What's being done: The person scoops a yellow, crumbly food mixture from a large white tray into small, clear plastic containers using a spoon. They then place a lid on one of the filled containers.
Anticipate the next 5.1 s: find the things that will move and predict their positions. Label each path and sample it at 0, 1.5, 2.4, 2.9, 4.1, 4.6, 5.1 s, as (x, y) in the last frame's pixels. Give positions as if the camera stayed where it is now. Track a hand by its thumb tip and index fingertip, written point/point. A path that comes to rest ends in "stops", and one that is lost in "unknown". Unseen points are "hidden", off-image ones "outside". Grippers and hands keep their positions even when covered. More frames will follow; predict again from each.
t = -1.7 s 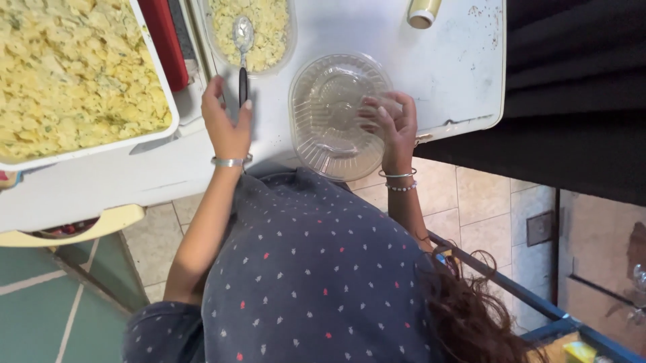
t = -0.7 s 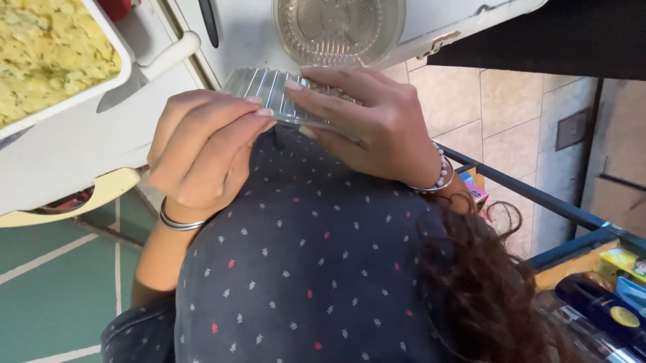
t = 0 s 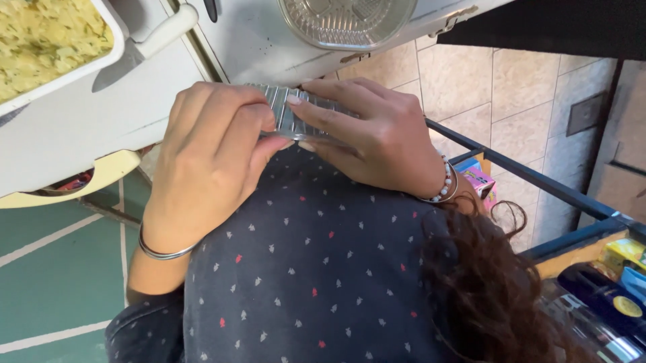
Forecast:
clear oval plastic container: (288, 116) (368, 74) outside outside outside outside outside
metal spoon with black handle: (210, 6) (210, 6) (210, 6) outside hidden hidden outside
left hand: (291, 129)/(263, 126) (312, 68)/(305, 87) outside outside unknown
right hand: (301, 136)/(296, 106) outside (444, 31)/outside (441, 32)/outside (196, 51)/outside (186, 44)/outside (182, 30)/outside

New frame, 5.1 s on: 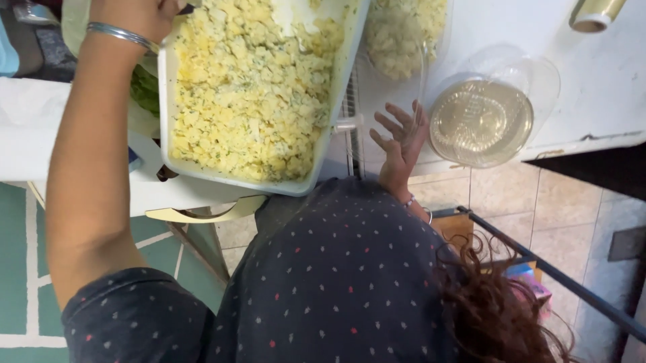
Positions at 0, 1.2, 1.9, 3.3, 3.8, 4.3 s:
clear oval plastic container: (389, 91) (385, 88) (351, 90) (384, 102) (390, 116) (384, 85)
metal spoon with black handle: (190, 9) (215, 61) (227, 93) hidden (205, 24) (211, 37)
left hand: (167, 1)/(146, 27) (197, 55)/(171, 72) (215, 79)/(190, 104) (136, 30)/(129, 40) outside/(170, 20) (173, 16)/(172, 37)
right hand: (385, 139)/(420, 101) (394, 121)/(384, 87) (396, 118)/(378, 87) (435, 145)/(396, 93) (433, 161)/(410, 111) (431, 130)/(398, 84)

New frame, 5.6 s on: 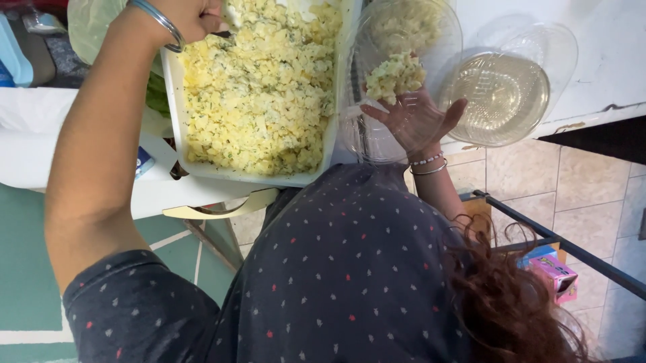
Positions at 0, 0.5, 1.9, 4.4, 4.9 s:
clear oval plastic container: (400, 79) (403, 82) (330, 84) (373, 75) (378, 73)
metal spoon with black handle: hidden (236, 38) (304, 121) (256, 37) (247, 58)
right hand: (466, 105)/(414, 77) (467, 101)/(429, 105) (389, 89)/(345, 49) (427, 81)/(377, 36) (435, 83)/(389, 37)

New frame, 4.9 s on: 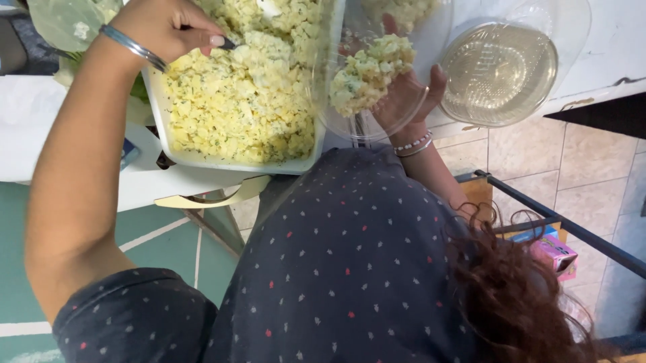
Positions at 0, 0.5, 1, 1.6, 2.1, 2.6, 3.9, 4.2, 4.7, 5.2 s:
clear oval plastic container: (378, 58) (333, 64) (324, 79) (385, 77) (385, 72) (370, 67) (382, 67) (341, 60) (328, 63) (327, 75)
metal spoon with black handle: (234, 45) (248, 48) (283, 103) outside (210, 15) (239, 30) (220, 40) (202, 49) (271, 72) (260, 103)
left hand: (222, 38)/(221, 43) (220, 53)/(232, 45) (250, 121)/(262, 113) (128, 28)/(140, 34) unknown
right hand: (441, 69)/(389, 18) (406, 68)/(355, 21) (394, 74)/(342, 33) (438, 87)/(399, 85) (440, 86)/(399, 64) (430, 77)/(379, 49) (441, 75)/(390, 59) (410, 60)/(362, 56) (405, 55)/(349, 44) (405, 62)/(350, 47)

